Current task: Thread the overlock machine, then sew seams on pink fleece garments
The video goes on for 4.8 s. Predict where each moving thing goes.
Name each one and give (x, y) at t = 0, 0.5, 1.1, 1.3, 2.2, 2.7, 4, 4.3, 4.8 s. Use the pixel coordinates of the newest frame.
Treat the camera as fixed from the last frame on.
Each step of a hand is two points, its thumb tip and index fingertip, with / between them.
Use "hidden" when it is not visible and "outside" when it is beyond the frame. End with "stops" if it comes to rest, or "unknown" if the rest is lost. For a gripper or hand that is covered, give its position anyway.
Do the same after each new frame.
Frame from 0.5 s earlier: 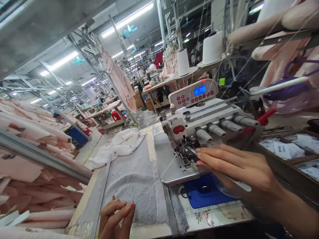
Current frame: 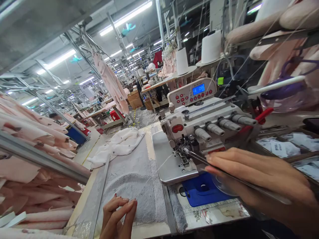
long metal tweezers: (234, 178) (225, 175) (220, 178) (220, 179) (216, 174) (222, 177) (235, 184) (228, 189) (236, 184)
left hand: (133, 206)/(134, 205) (135, 204)/(133, 205) (136, 207)/(133, 204) (136, 208)/(135, 205) (137, 209)/(134, 205) (139, 206)/(135, 202) stops
right hand: (213, 167)/(208, 166) (209, 166)/(207, 167) (206, 168)/(202, 166) (214, 173)/(203, 168) (211, 165)/(198, 163) (208, 169)/(203, 168) (218, 171)/(214, 173) (213, 175)/(209, 173) (212, 170)/(212, 173)

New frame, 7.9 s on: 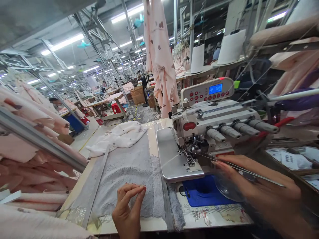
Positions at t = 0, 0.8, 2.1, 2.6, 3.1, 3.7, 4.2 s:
long metal tweezers: (239, 169) (238, 210) (262, 184) (237, 185) (232, 182) (226, 180) (237, 194)
right hand: (221, 160)/(220, 161) (227, 209)/(230, 217) (230, 178)/(228, 176) (219, 169)/(219, 169) unknown

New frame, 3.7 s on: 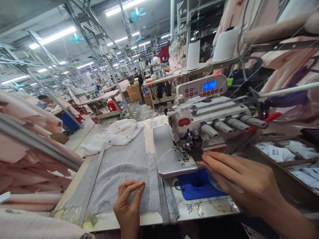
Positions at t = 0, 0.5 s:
long metal tweezers: (218, 173) (228, 186)
right hand: (212, 164)/(205, 161) (219, 174)/(218, 178)

